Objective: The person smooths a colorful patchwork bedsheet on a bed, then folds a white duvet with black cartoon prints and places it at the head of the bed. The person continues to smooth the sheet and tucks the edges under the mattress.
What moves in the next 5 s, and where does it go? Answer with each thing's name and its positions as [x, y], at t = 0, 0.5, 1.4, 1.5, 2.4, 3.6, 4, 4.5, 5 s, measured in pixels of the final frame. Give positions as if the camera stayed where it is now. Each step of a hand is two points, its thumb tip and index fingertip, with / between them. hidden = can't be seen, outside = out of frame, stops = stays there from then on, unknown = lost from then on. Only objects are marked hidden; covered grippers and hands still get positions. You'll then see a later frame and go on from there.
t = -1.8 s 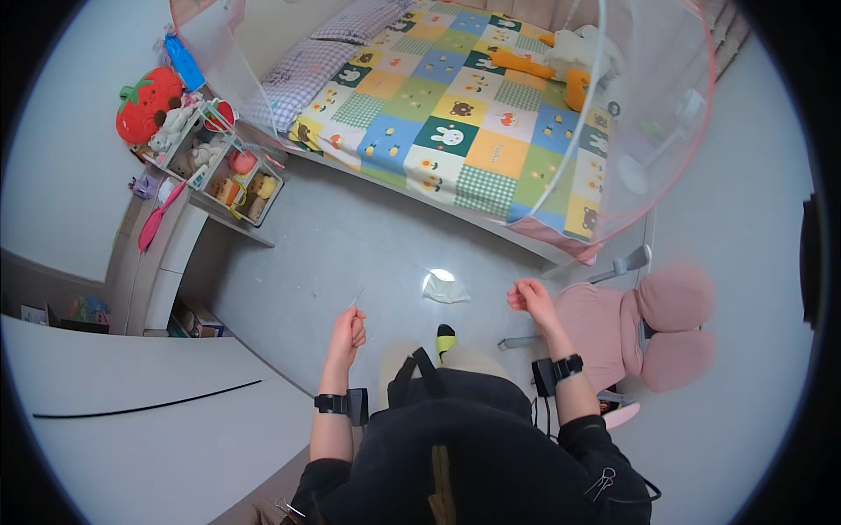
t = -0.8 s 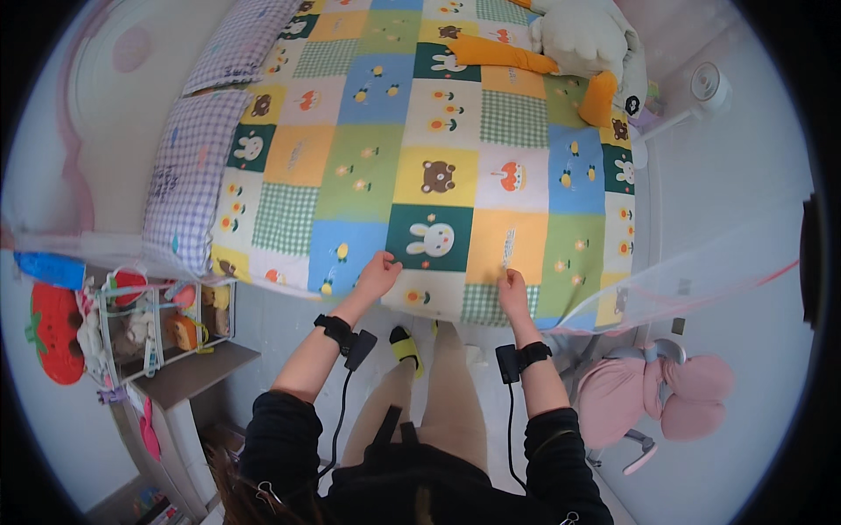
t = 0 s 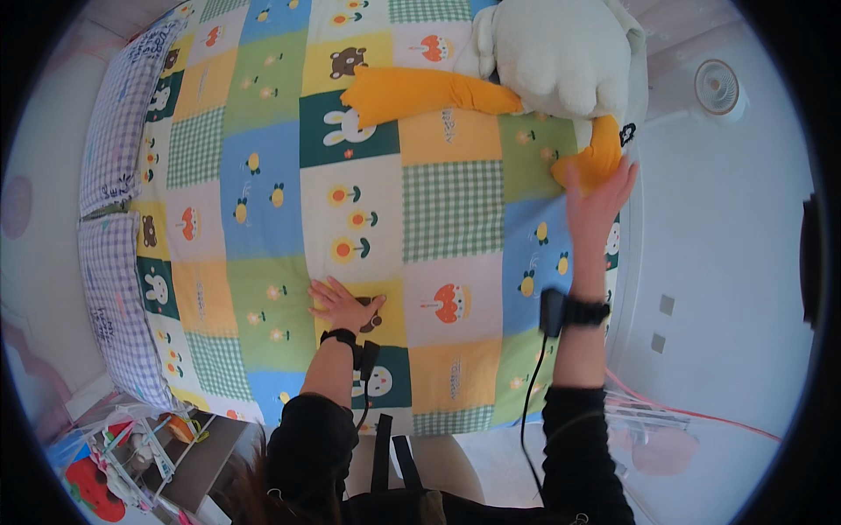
white goose plush toy: [559, 52] [561, 71] [404, 457] [406, 459] [355, 446] [56, 258] [87, 236] [86, 251] [69, 262]
left hand: [383, 300]/[325, 280] [384, 298]/[328, 280] [348, 475]/[347, 454] [351, 481]/[354, 462] [287, 470]/[288, 459] [72, 345]/[75, 343] [116, 322]/[116, 323] [115, 375]/[109, 366] [107, 336]/[93, 324]
right hand: [568, 172]/[622, 160] [530, 192]/[554, 159] [395, 515]/[385, 498] [394, 517]/[388, 499] [431, 416]/[438, 391] [74, 266]/[66, 230] [181, 303]/[183, 260] [180, 297]/[188, 255] [186, 296]/[192, 257]

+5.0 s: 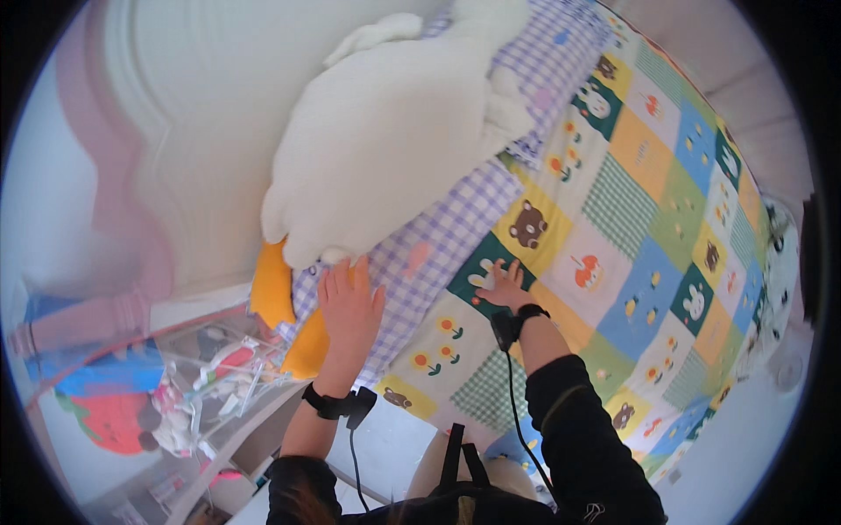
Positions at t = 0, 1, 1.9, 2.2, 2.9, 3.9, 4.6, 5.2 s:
white goose plush toy: [384, 138] [408, 135] stops
left hand: [371, 289]/[355, 256] [443, 279]/[443, 246] [387, 357]/[379, 351] [386, 354]/[378, 350] [440, 396]/[442, 346] [646, 378]/[663, 357] [597, 476]/[613, 469] [696, 386]/[711, 374]
right hand: [475, 295]/[499, 259] [605, 271]/[622, 251] [502, 383]/[508, 364] [448, 439]/[444, 424] [544, 471]/[560, 479] [614, 458]/[627, 466] [613, 458]/[624, 464] [637, 459]/[642, 467]

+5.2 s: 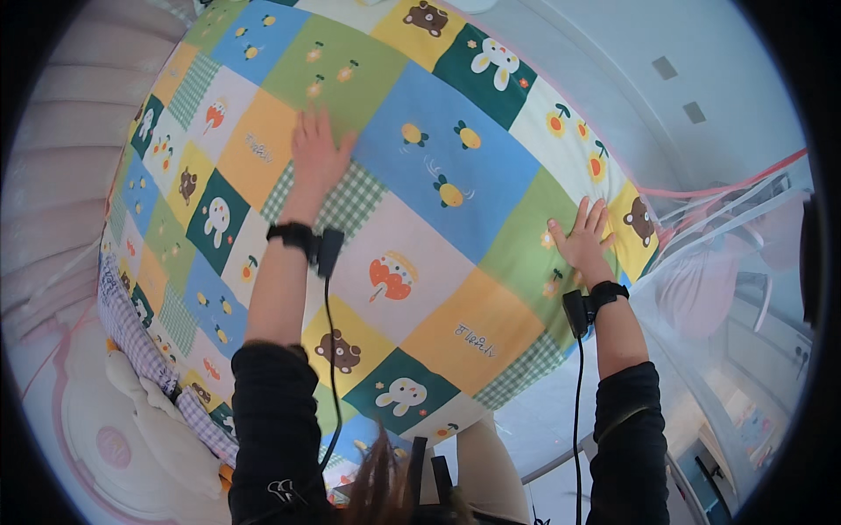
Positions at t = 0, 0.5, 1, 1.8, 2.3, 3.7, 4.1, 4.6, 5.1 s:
left hand: [362, 141]/[338, 108] [535, 374]/[553, 347] [513, 399]/[526, 371] [414, 379]/[379, 345] [457, 434]/[456, 402] [295, 304]/[260, 308] [222, 205]/[213, 203] [226, 169]/[223, 169] [331, 287]/[327, 285]

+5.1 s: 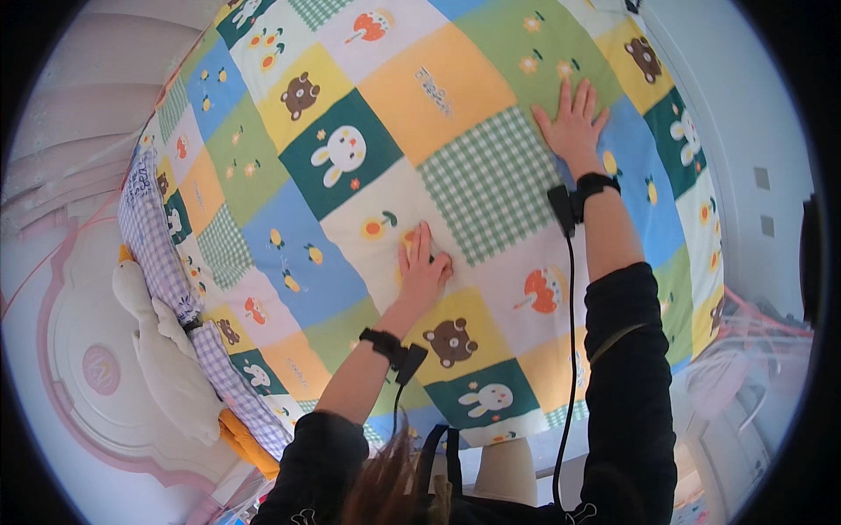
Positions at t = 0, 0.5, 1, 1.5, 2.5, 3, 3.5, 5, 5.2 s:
white duvet with black cartoon prints: [620, 5] [620, 5] [620, 5] [620, 5] [620, 5] [620, 5] outside [420, 266] [350, 351]
left hand: [444, 270]/[442, 266] [459, 288]/[454, 284] [559, 397]/[571, 374] [550, 436]/[565, 422] [491, 299]/[448, 258] [485, 296]/[454, 251] outside [417, 447]/[410, 437] [368, 478]/[356, 469]
right hand: [537, 113]/[567, 84] [590, 380]/[621, 365] [551, 461]/[573, 452] [572, 447]/[593, 438] [602, 219]/[637, 192] [595, 139]/[622, 118] [586, 143]/[611, 124] [430, 390]/[424, 369] [343, 457]/[334, 447]

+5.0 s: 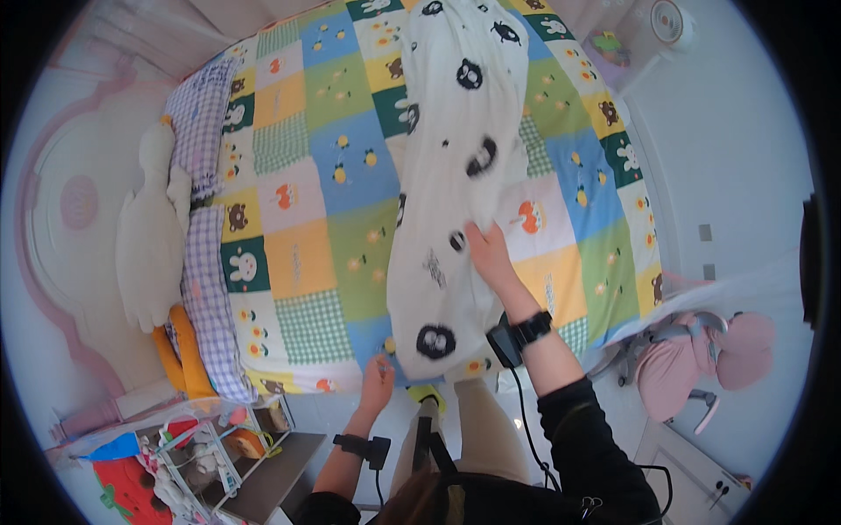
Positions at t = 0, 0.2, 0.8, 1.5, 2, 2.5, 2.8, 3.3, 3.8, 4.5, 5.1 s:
white duvet with black cartoon prints: [457, 171] [352, 274] [364, 277] [353, 348] [412, 341] [434, 355] [444, 334] outside [350, 481] outside outside
left hand: [389, 371]/[383, 360] [324, 401]/[314, 388] [339, 330]/[329, 318] [220, 330]/[223, 311] [309, 447]/[311, 448] [403, 311]/[368, 295] [390, 288]/[375, 283] [193, 486]/[191, 475] [307, 491]/[309, 484] [341, 524]/[320, 514] outside/[329, 523]
right hand: [457, 230]/[454, 218] [332, 327]/[325, 314] [452, 382]/[461, 356] [710, 294]/[703, 283] [603, 400]/[601, 387] [571, 415]/[568, 406] [575, 419]/[571, 409] [731, 261]/[722, 247] [615, 309]/[627, 297] [349, 508]/[344, 497] [361, 490]/[355, 474]

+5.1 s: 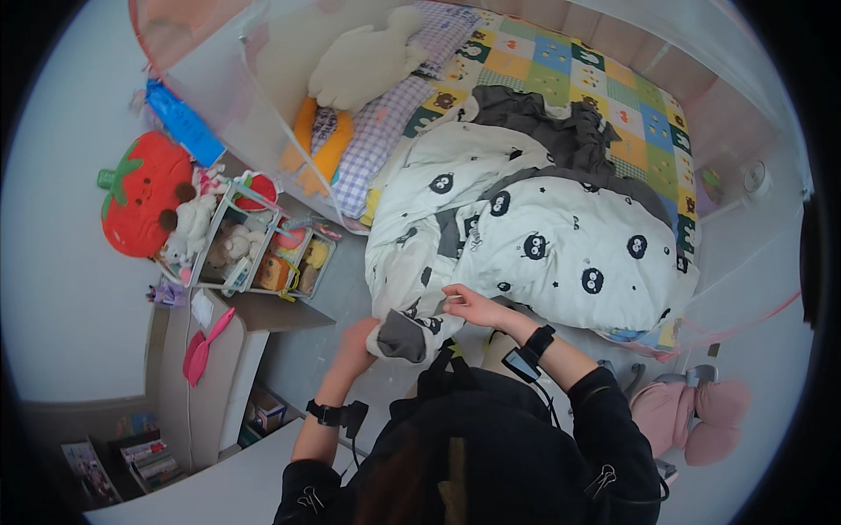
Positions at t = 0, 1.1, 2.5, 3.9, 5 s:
white duvet with black cartoon prints: [513, 223] [508, 218] [597, 194] [563, 160] [491, 190]
left hand: [385, 343]/[385, 327] [368, 323]/[360, 316] [581, 218]/[577, 214] [410, 212]/[414, 196] [130, 344]/[125, 340]
right hand: [446, 307]/[443, 296] [565, 247]/[559, 247] [633, 281]/[635, 264] [470, 197]/[438, 186] [484, 223]/[486, 195]

